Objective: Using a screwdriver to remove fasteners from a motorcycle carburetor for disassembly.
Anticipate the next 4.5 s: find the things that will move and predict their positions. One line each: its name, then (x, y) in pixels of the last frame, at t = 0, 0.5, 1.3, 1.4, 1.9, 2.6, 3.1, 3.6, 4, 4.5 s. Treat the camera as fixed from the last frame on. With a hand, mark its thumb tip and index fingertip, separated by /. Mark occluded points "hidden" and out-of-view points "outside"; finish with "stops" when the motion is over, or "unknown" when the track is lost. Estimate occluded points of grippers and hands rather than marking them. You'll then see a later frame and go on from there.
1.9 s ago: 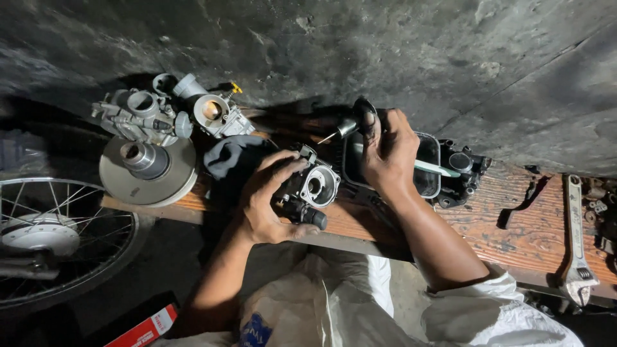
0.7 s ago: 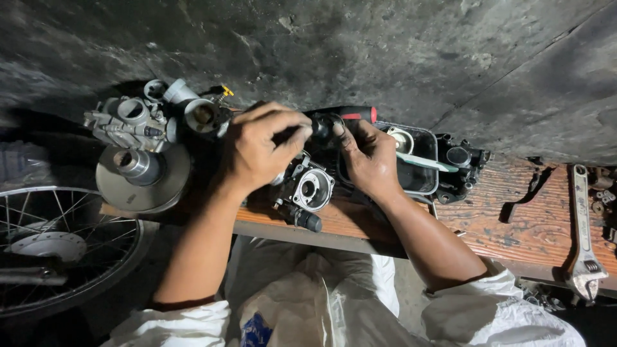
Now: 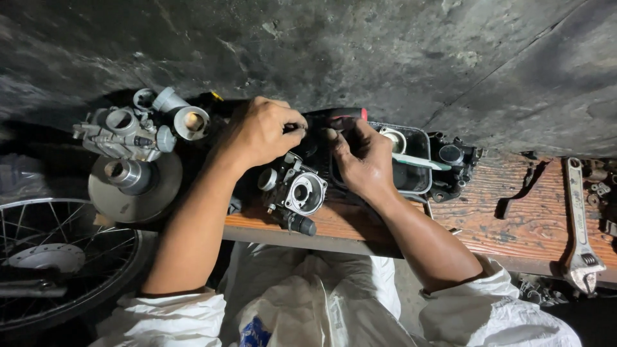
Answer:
black diaphragm slide with needle: (315, 134) (309, 138) (297, 142) stops
dark grey rag: (234, 204) (234, 204) (234, 204) (234, 204) (221, 168) (181, 175) (301, 157) (316, 139) (295, 162) (245, 160)
left hand: (299, 130)/(302, 130) (291, 136)/(296, 126) (282, 192)/(276, 164) (279, 196)/(272, 168) (235, 183)/(226, 168) (142, 189)/(129, 182) (291, 172)/(311, 165) (292, 182)/(285, 154) (307, 184)/(293, 149) (232, 170)/(229, 163)
right hand: (333, 133)/(329, 127) (327, 140)/(327, 147) (327, 141)/(328, 152) (328, 142)/(329, 152) (327, 146)/(330, 157) (325, 152)/(328, 151) (319, 189)/(319, 149) (332, 155)/(334, 148) (316, 188)/(312, 171) (307, 177)/(301, 162)

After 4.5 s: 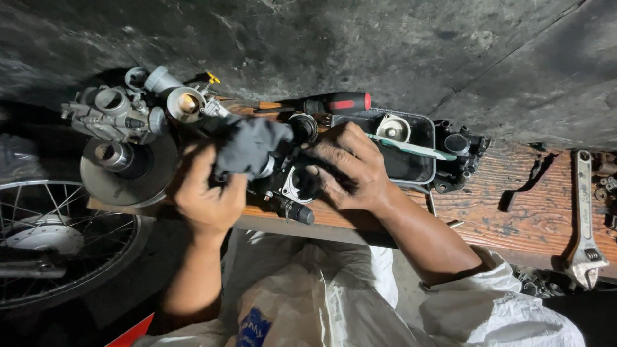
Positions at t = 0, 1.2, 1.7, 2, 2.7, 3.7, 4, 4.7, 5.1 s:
open carburetor body with black fitting: (294, 185) (294, 185) (294, 185) (294, 185) (302, 183) (307, 176) (313, 172) (312, 172) (308, 169)
dark grey rag: (247, 147) (213, 151) (219, 154) (204, 152) stops
red and black screwdriver: (325, 104) (324, 106) (317, 98) (317, 112) (380, 115) (386, 133) (390, 131) (390, 129) (386, 127)
left hand: (233, 157)/(231, 149) (214, 161)/(201, 143) (229, 148)/(209, 120) (234, 132)/(232, 108) (305, 169)/(298, 144) (337, 199)/(304, 147) (341, 194)/(305, 144) (339, 195)/(301, 147) (338, 195)/(294, 143)
right hand: (312, 166)/(306, 150) (344, 119)/(363, 98) (364, 104)/(378, 88) (366, 121)/(376, 96) (367, 137)/(354, 112) (368, 161)/(369, 130) (369, 158)/(374, 130) (367, 156)/(374, 128) (356, 155)/(435, 58)

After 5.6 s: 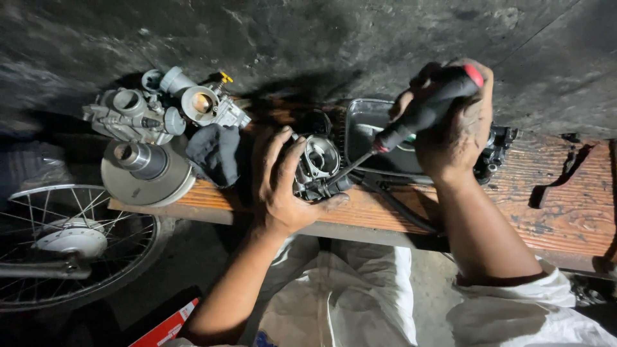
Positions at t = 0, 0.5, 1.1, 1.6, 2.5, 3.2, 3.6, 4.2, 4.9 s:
red and black screwdriver: (402, 130) (404, 136) (407, 144) stops
left hand: (348, 194)/(302, 142) (347, 192)/(301, 142) (347, 191)/(303, 137) (348, 189)/(303, 137) (348, 188)/(291, 133) (348, 197)/(290, 131) (348, 194)/(304, 137) stops
right hand: (465, 106)/(454, 71) (441, 112)/(467, 73) (451, 125)/(474, 97) (468, 103)/(461, 81) (454, 117)/(465, 88) (459, 119)/(470, 82) (456, 119)/(472, 81) (455, 118)/(470, 81) (454, 121)/(466, 88)

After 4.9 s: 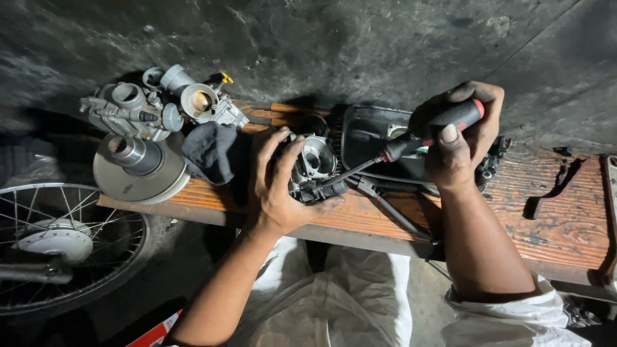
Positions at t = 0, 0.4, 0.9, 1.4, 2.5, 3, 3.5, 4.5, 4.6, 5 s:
right hand: (446, 126)/(458, 97) (446, 123)/(458, 97) (457, 118)/(452, 100) (449, 124)/(449, 98) (450, 124)/(457, 100) (448, 116)/(453, 98) (446, 124)/(454, 96) (452, 122)/(461, 93) (436, 111)/(458, 94) (450, 122)/(460, 93)

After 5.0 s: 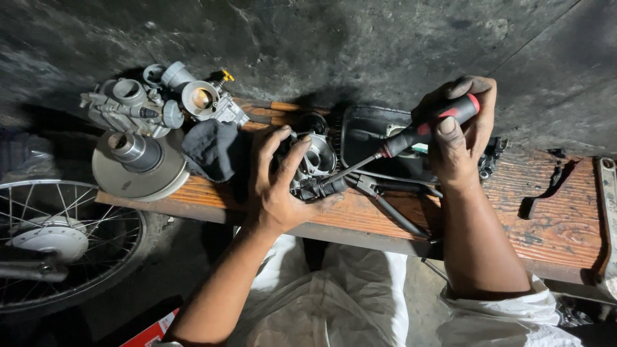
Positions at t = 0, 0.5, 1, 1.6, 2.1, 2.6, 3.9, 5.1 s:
right hand: (449, 120)/(459, 92) (448, 119)/(458, 92) (449, 122)/(461, 92) (439, 125)/(463, 89) (451, 119)/(462, 91) (449, 116)/(458, 94) (441, 131)/(463, 93) (448, 123)/(461, 94)

